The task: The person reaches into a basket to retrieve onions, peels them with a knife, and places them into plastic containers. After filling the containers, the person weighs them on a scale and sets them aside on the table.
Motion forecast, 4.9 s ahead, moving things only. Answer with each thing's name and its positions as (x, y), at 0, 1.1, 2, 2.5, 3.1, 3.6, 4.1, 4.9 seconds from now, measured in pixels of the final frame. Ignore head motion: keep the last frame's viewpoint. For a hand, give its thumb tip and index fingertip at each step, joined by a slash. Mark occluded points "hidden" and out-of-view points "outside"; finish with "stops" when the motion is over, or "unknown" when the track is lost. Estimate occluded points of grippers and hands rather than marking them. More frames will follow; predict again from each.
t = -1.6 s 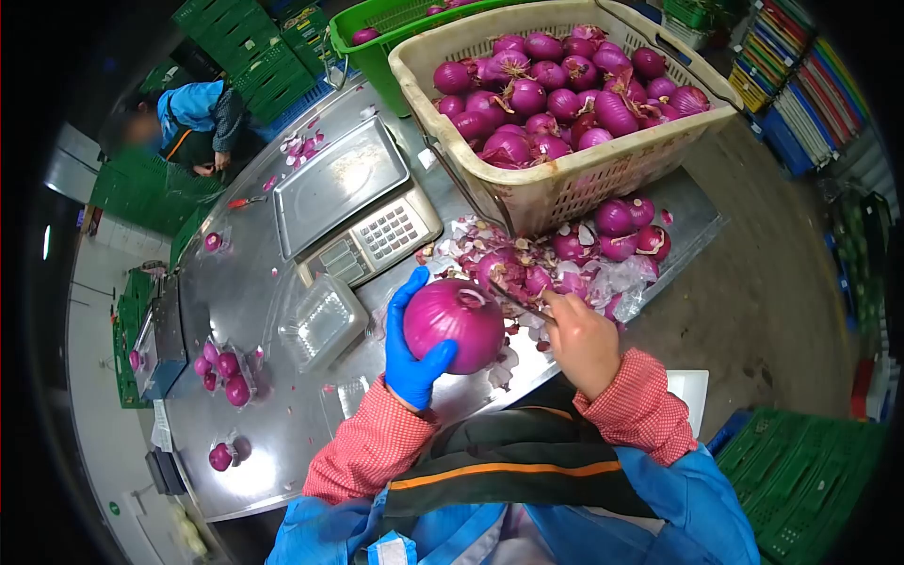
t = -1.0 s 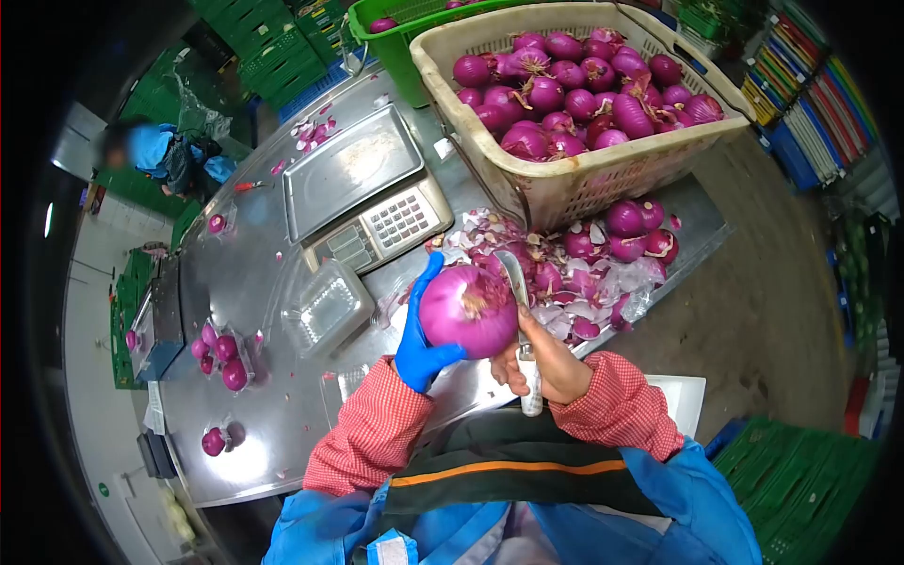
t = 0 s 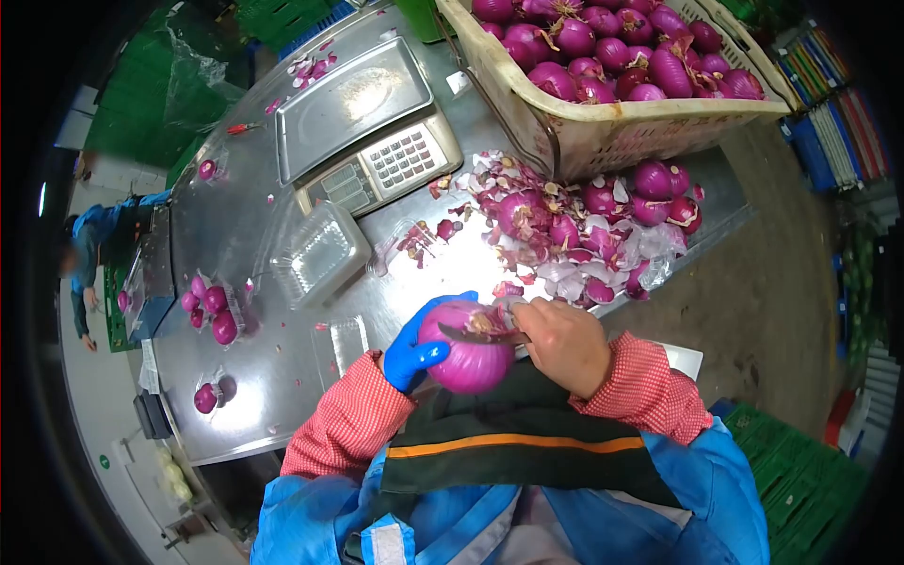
curved paring knife: (501, 339) (494, 317) (437, 268) (484, 300) (431, 286) (309, 333) (408, 326) (412, 334)
large red onion: (466, 347) (457, 330) (417, 291) (429, 291) (356, 332) (273, 356) (237, 295) (237, 295)
clear plastic tray: hidden hidden (401, 267) (425, 274) (354, 326) (285, 361) (248, 311) (248, 311)
left hand: (444, 347)/(470, 300) (456, 345)/(430, 282) (411, 316)/(382, 288) (404, 250)/(416, 225) (315, 320)/(324, 308) (261, 363)/(261, 358) (245, 339)/(239, 342) (288, 165)/(313, 169)
right hand: (527, 332)/(526, 319) (523, 314)/(522, 307) (433, 293)/(435, 256) (454, 317)/(461, 310) (393, 332)/(393, 322) (285, 365)/(287, 355) (375, 319)/(384, 299) (443, 105)/(456, 119)

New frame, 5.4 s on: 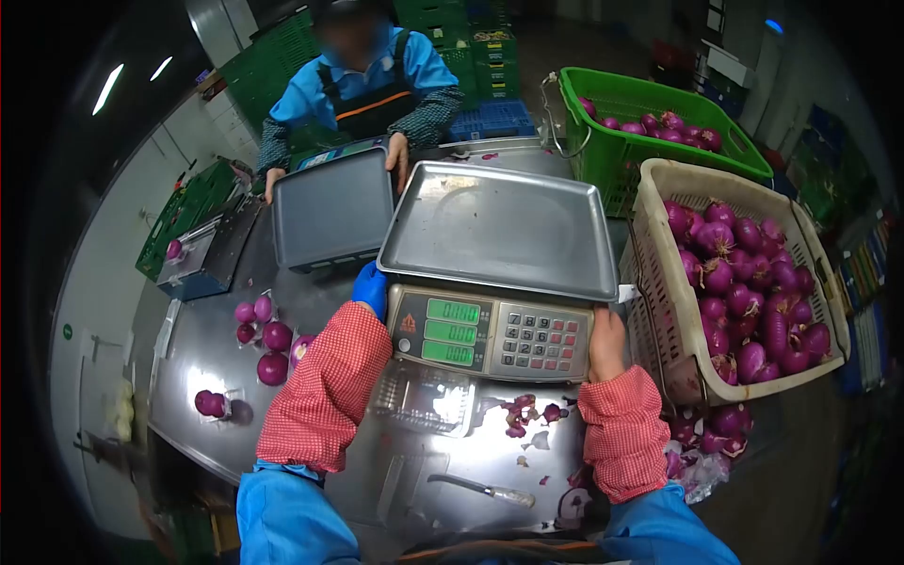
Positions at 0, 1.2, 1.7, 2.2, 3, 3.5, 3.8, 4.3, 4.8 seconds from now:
silver weighing scale: (494, 271) outside (296, 518) (271, 482) (274, 460) (274, 460) hidden hidden hidden
clear plastic tray: (411, 496) (411, 496) (411, 496) (411, 496) (411, 496) (411, 496) (411, 496) (411, 496) (437, 499)
left hand: (381, 258)/(390, 259) outside (280, 547)/(288, 546) (242, 447)/(246, 445) (309, 530)/(313, 527) (336, 557)/(341, 555) (320, 564)/(326, 564) (317, 562)/(318, 545) (421, 489)/(406, 463)
right hand: (601, 305)/(589, 314) outside/(280, 562) (308, 505)/(316, 499) (299, 475)/(310, 476) (271, 479)/(281, 476) (298, 478)/(309, 475) (331, 548)/(335, 541) (441, 545)/(450, 534) (508, 499)/(510, 490)

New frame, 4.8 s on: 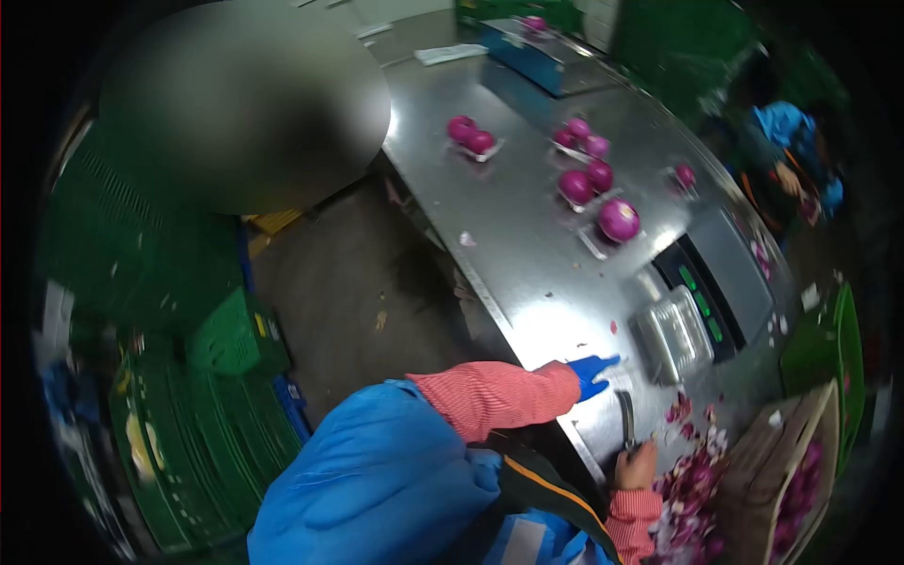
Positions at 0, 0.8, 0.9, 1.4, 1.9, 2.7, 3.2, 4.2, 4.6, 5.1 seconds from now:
curved paring knife: (629, 431) (648, 472) (638, 485) (667, 493) (690, 510) (700, 546) (731, 497) (739, 511) (717, 498) (729, 501)
clear plastic tray: (607, 403) hidden hidden hidden (638, 420) stops
red onion: hidden hidden hidden hidden (783, 549) (821, 523) (766, 489) (751, 518) (745, 488) (724, 494)
left hand: (600, 384)/(616, 359) (635, 310)/(625, 264) (646, 309)/(640, 272) (724, 378)/(747, 348) (777, 538)/(795, 541) (841, 489)/(825, 504) (775, 445)/(755, 469) (719, 530)/(762, 489) (739, 484)/(738, 461) (727, 478)/(716, 475)
right hand: (628, 451)/(639, 446) (629, 484)/(629, 485) (630, 486)/(629, 486) (674, 496)/(677, 491) (688, 537)/(693, 527) (696, 557)/(700, 554) (735, 520)/(757, 505) (743, 524)/(739, 506) (718, 504)/(727, 493) (725, 509)/(725, 505)

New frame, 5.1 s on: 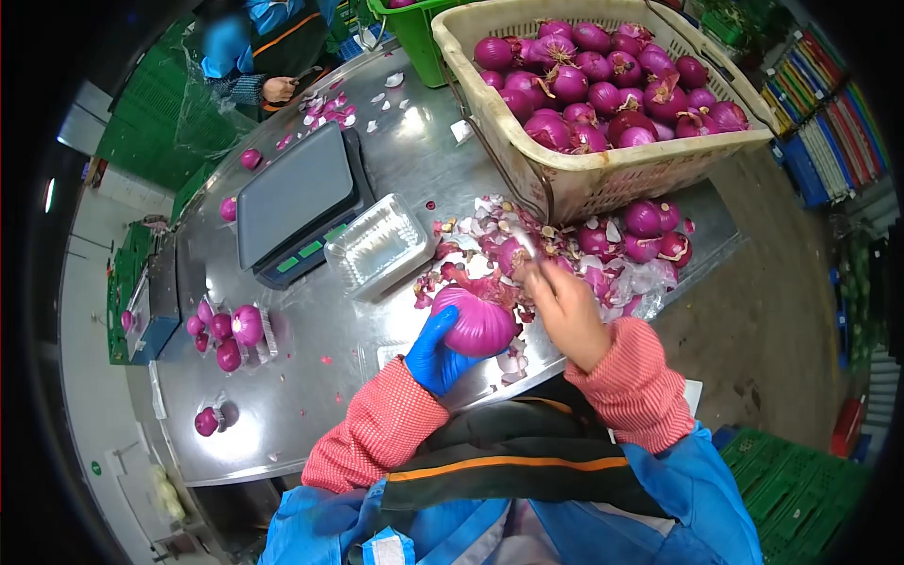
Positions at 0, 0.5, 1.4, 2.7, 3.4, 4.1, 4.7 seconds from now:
curved paring knife: (534, 254) (515, 312) (518, 285) (439, 319) (533, 330) (615, 289) (497, 296)
red onion: (473, 321) (492, 325) (446, 313) (385, 386) (377, 375) stops
red onion: hidden hidden hidden hidden (568, 114) (599, 78) (470, 294)
left hand: (452, 310)/(474, 289) (478, 325)/(482, 287) (476, 351)/(417, 269) (379, 398)/(373, 362) (571, 125)/(586, 86) (607, 90)/(597, 56) (496, 329)/(468, 247)
right hand: (524, 289)/(523, 282) (549, 305)/(541, 287) (521, 304)/(520, 278) (433, 343)/(433, 340) (541, 350)/(544, 348) (608, 294)/(598, 292) (539, 306)/(540, 293)

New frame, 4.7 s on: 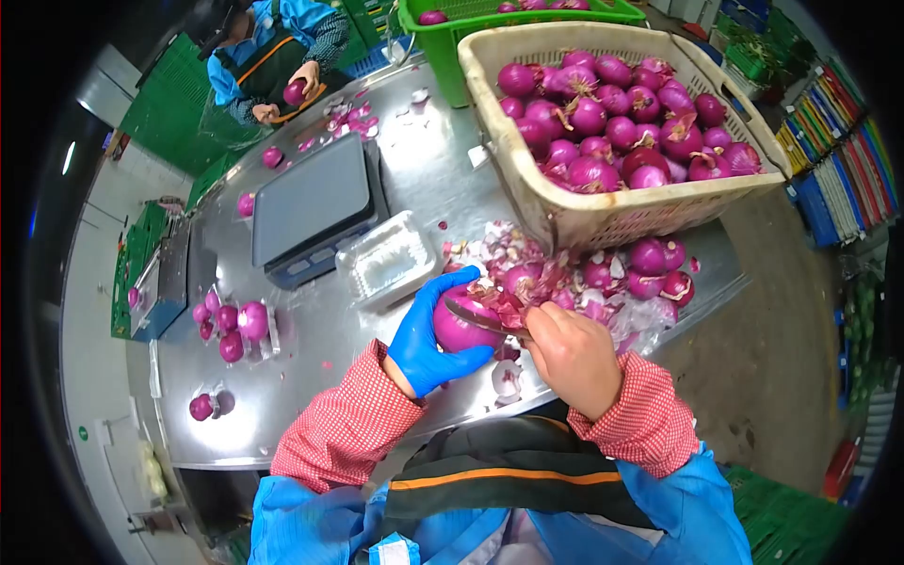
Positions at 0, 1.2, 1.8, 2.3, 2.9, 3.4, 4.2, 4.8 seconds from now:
curved paring knife: (494, 325) (529, 309) (496, 339) (494, 307) (390, 333) (404, 355) (366, 366) (370, 356)
clear plastic tray: (383, 399) (383, 399) (383, 399) (383, 399) (383, 399) (394, 404) (276, 359) (229, 303)
red onion: (375, 385) (375, 385) (375, 385) (375, 385) (374, 394) (388, 416) (257, 362) (212, 312)
red onion: (469, 321) (483, 320) (478, 340) (480, 347) (395, 365) (394, 377) (280, 349) (223, 295)
left hand: (490, 356)/(472, 275) (502, 346)/(463, 271) (494, 366)/(475, 310) (465, 349)/(466, 321) (381, 411)/(366, 368) (362, 420)/(361, 407) (293, 365)/(273, 339) (229, 300)/(211, 288)
right hand: (534, 337)/(536, 325) (528, 336)/(529, 299) (529, 337)/(520, 315) (483, 369)/(489, 310) (390, 380)/(397, 342) (407, 372)/(410, 351) (366, 381)/(374, 373) (368, 369)/(375, 368)

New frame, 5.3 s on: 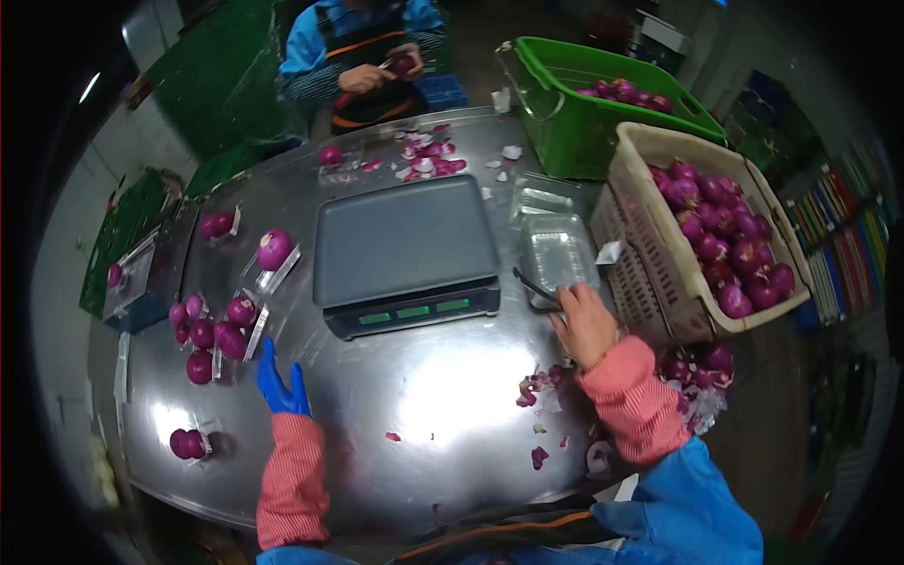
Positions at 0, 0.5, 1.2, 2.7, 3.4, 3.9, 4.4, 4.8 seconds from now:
curved paring knife: (541, 294) (555, 292) (635, 431) (690, 398) (630, 449) (657, 415) (638, 434) (641, 403)
clear plastic tray: (557, 257) (568, 261) (530, 390) stops
large red onion: hidden hidden (720, 270) (656, 436) (613, 462) (650, 464) (633, 443) (643, 452)
left hand: (292, 367)/(267, 340) (386, 424)/(367, 390) (715, 274)/(735, 258) (660, 420)/(647, 397) (607, 454)/(602, 423) (648, 456)/(639, 424) (639, 449)/(615, 402) (640, 454)/(634, 410)
right hand: (558, 314)/(562, 297) (582, 297)/(580, 291) (646, 432)/(650, 417) (679, 418)/(666, 404) (650, 451)/(652, 444) (666, 427)/(667, 409) (657, 428)/(660, 426) (653, 408)/(652, 393)

